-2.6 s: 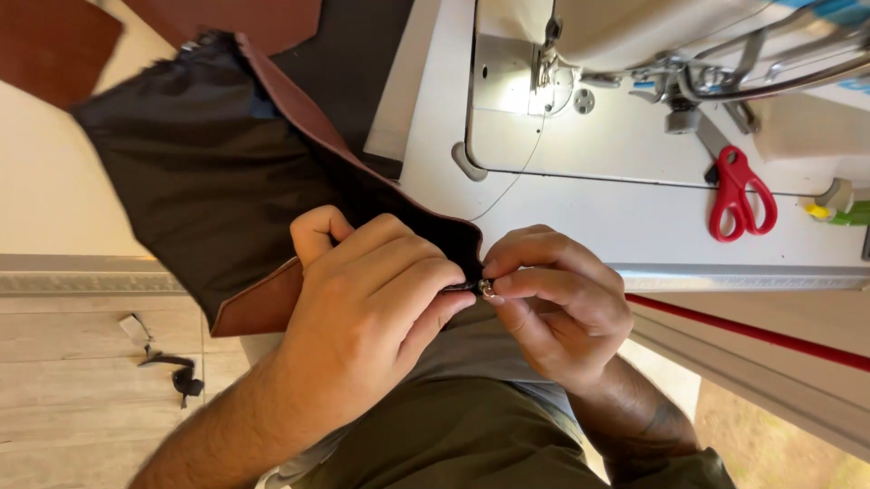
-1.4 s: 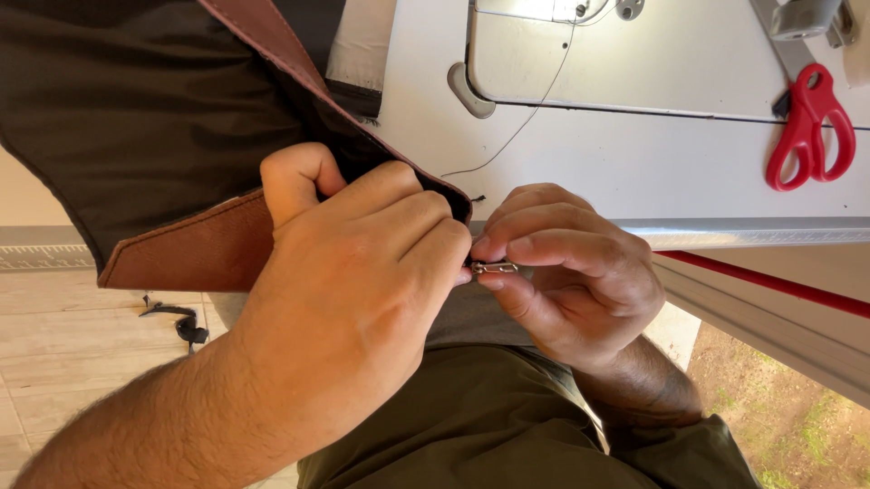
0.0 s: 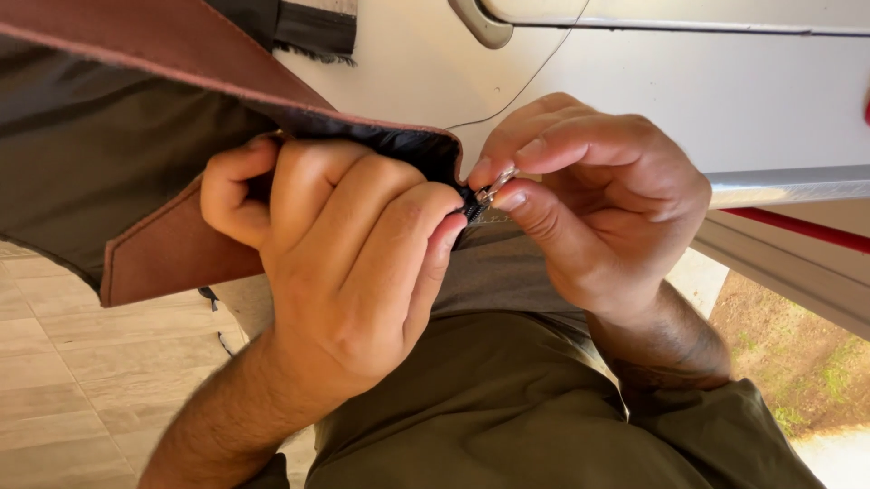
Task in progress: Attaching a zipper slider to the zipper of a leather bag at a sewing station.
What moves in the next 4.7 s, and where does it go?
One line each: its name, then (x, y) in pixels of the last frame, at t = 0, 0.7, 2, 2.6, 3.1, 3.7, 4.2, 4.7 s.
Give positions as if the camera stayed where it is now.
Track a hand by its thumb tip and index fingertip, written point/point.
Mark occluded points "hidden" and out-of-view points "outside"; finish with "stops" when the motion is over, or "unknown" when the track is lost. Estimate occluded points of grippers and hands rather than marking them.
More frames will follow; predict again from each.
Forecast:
brown leather bag with black lining: (177, 143) (241, 106) (212, 107) (181, 120) (179, 117) (183, 116) (176, 123) (173, 123)
metal zipper slider: (495, 186) (465, 188) (452, 192) (441, 192) (449, 197) (445, 193) (450, 205) (449, 199)
left hand: (430, 208)/(445, 217) (436, 169)/(422, 223) (398, 201)/(362, 240) (388, 196)/(358, 234) (391, 201)/(361, 233) (388, 211)/(359, 241) (396, 205)/(370, 231) (383, 216)/(359, 239)
right hand: (498, 185)/(530, 165) (468, 186)/(492, 170) (452, 193)/(467, 162) (450, 181)/(450, 168) (455, 196)/(469, 200) (467, 206)/(454, 199) (479, 209)/(462, 203) (452, 202)/(464, 200)

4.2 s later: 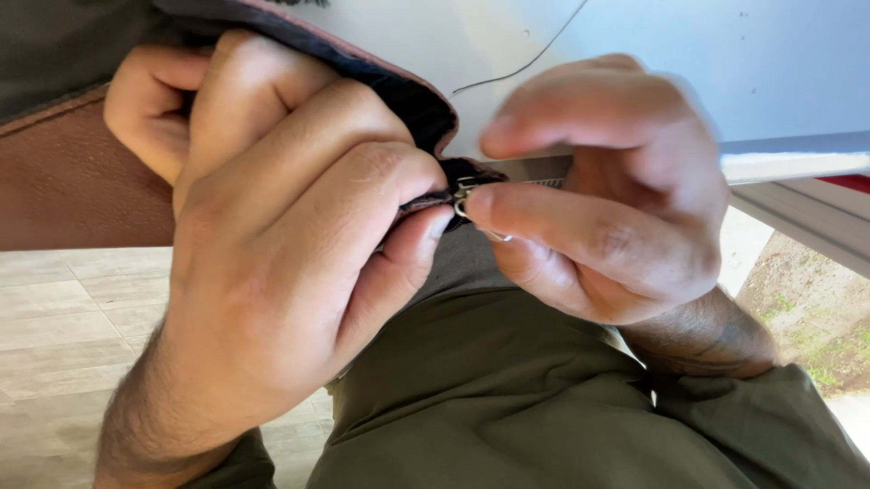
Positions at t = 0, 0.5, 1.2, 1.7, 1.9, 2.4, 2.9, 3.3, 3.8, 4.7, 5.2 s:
brown leather bag with black lining: (88, 109) (88, 108) (141, 87) (99, 97) (107, 96) (125, 86) (161, 5) outside hidden hidden hidden
metal zipper slider: (465, 198) (465, 188) (446, 188) (435, 181) (436, 179) (430, 178) (463, 166) (517, 183) (466, 307) hidden hidden
left hand: (395, 204)/(367, 230) (378, 218)/(355, 239) (338, 230)/(327, 248) (332, 229)/(323, 242) (328, 229)/(320, 240) (324, 227)/(323, 237) (383, 211)/(370, 219) (397, 248)/(374, 207) (353, 384)/(343, 298) unknown
right hand: (502, 204)/(481, 195) (468, 192)/(483, 190) (454, 190)/(463, 195) (447, 185)/(456, 190) (445, 173)/(458, 187) (449, 180)/(444, 193) (463, 169)/(487, 165) (532, 212)/(568, 130) outside outside/(467, 257) (416, 468)/(456, 275)

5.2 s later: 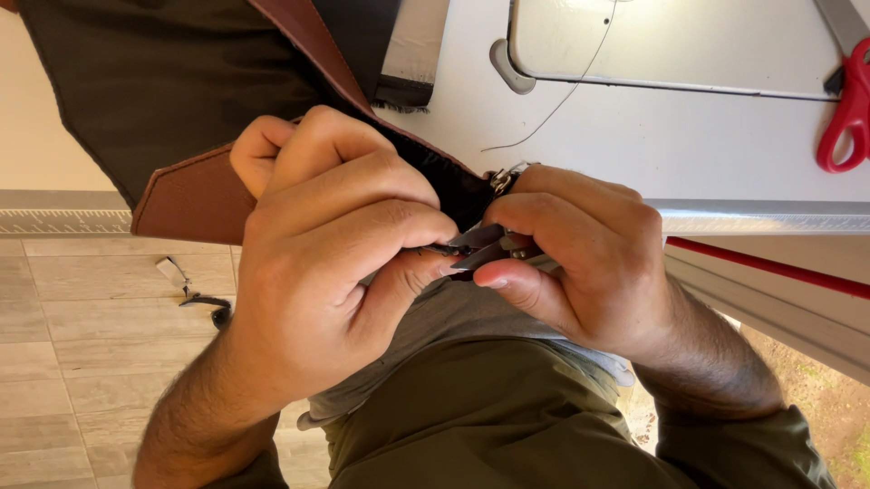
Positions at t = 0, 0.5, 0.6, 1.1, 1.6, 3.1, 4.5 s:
brown leather bag with black lining: (217, 102) (244, 109) (247, 110) (238, 105) (248, 102) (238, 108) (238, 135)
metal zipper slider: (503, 178) (498, 172) (498, 172) (509, 232) (512, 220) hidden (471, 241)
gray metal thread snips: (487, 246) (481, 249) (483, 251) (692, 161) (712, 93) stops
left hand: (461, 234)/(448, 240) (462, 243)/(453, 237) (461, 243)/(452, 239) (470, 226)/(447, 245) (472, 217)/(451, 229) (456, 198)/(511, 202) (463, 202)/(473, 200)
right hand: (486, 279)/(494, 224) (485, 278)/(490, 234) (482, 281)/(491, 236) (674, 151)/(641, 122) (569, 234)/(576, 198) (510, 222)/(507, 202) (479, 219)/(474, 214)

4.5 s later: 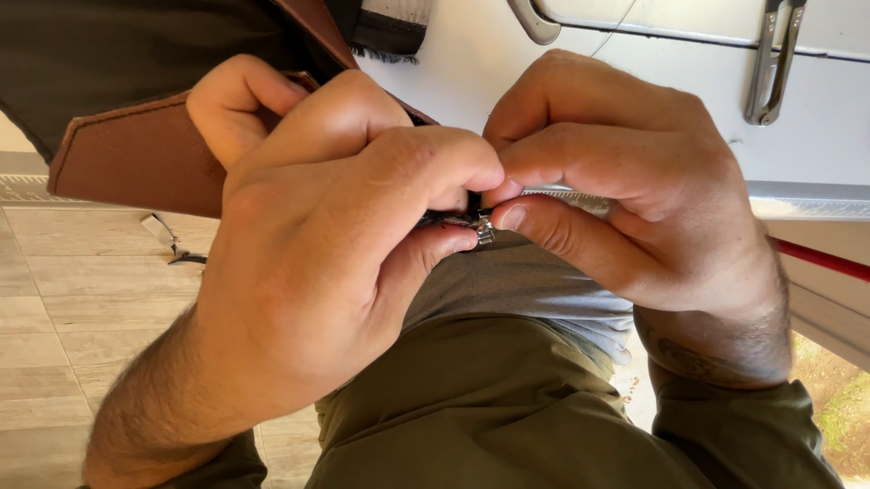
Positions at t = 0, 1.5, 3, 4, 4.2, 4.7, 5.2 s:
brown leather bag with black lining: (170, 82) (215, 48) hidden hidden hidden hidden outside
metal zipper slider: (481, 228) (483, 211) (413, 451) hidden hidden hidden hidden
left hand: (473, 179)/(488, 180) (495, 216)/(467, 202) unknown
right hand: (493, 203)/(486, 194) (506, 206)/(518, 207) (509, 440)/(471, 412) unknown

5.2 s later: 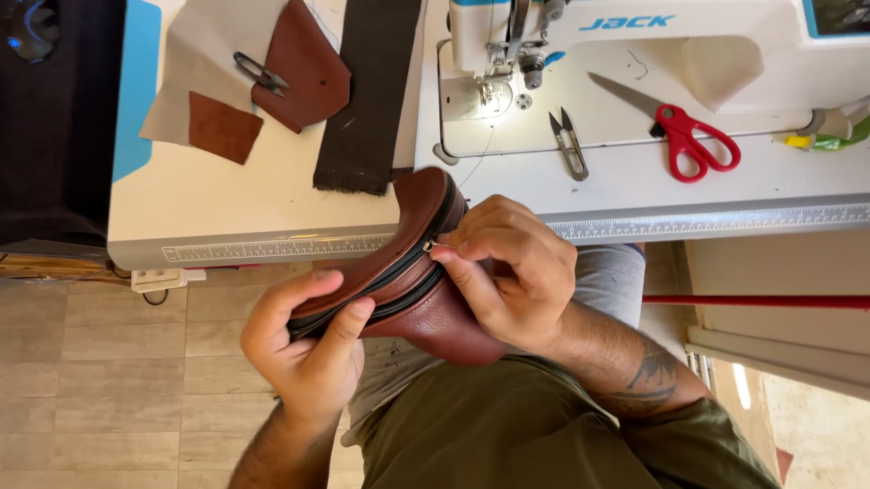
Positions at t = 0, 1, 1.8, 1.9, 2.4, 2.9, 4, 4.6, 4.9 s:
brown leather bag with black lining: (408, 278) (425, 230) (466, 247) (461, 245) (451, 284) (442, 323) (441, 327) (375, 177) (385, 187)
metal zipper slider: (431, 247) (454, 256) (490, 220) (484, 228) (486, 277) (484, 322) (469, 346) (359, 150) (373, 153)
left hand: (365, 298)/(330, 278) (417, 310)/(403, 230) (424, 352)/(420, 281) (418, 374)/(416, 283) (392, 374)/(398, 292) (336, 353)/(387, 266) (351, 319)/(355, 258) (362, 89)/(362, 60) (344, 145)/(364, 104)
right hand: (436, 248)/(459, 254) (456, 267)/(471, 269) (495, 217)/(509, 216) (488, 223)/(508, 220) (524, 187)/(515, 161) (494, 217)/(485, 213) (527, 245)/(521, 224) (461, 172)/(461, 144) (464, 180)/(471, 139)

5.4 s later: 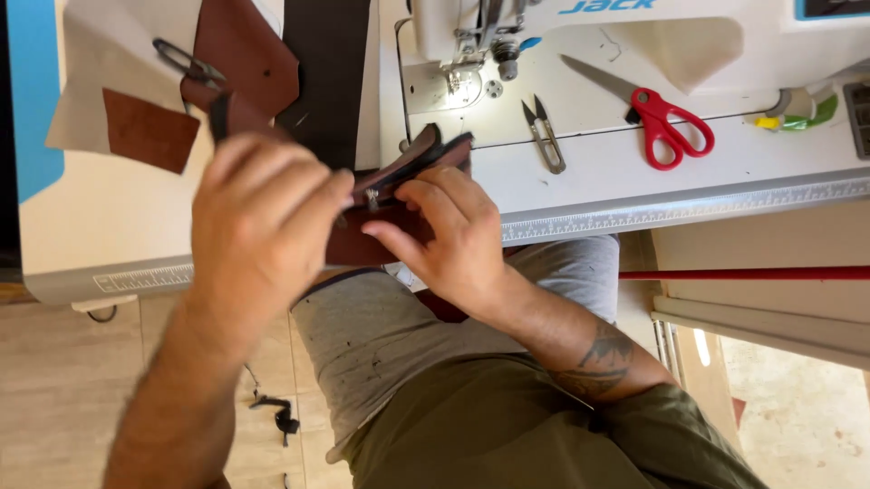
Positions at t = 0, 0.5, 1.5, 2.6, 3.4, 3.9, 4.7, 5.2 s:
brown leather bag with black lining: (360, 204) (331, 263) (420, 310) (404, 347) (343, 441) (357, 435) (324, 429) (312, 429)
metal zipper slider: hidden hidden (470, 203) hidden hidden (439, 381) (439, 382) (417, 449)
left hand: (357, 176)/(348, 177) (326, 290)/(341, 306) (431, 350)/(409, 213) (290, 385)/(267, 291) (385, 404)/(403, 322) (397, 437)/(414, 365) (410, 439)/(416, 426) (425, 415)/(424, 410)
right hand: (366, 225)/(402, 198) (421, 201)/(438, 201) (478, 211)/(467, 194) (513, 263)/(515, 271) (457, 356)/(436, 353) (441, 385)/(426, 378) (449, 392)/(445, 379) (420, 459)/(419, 456)

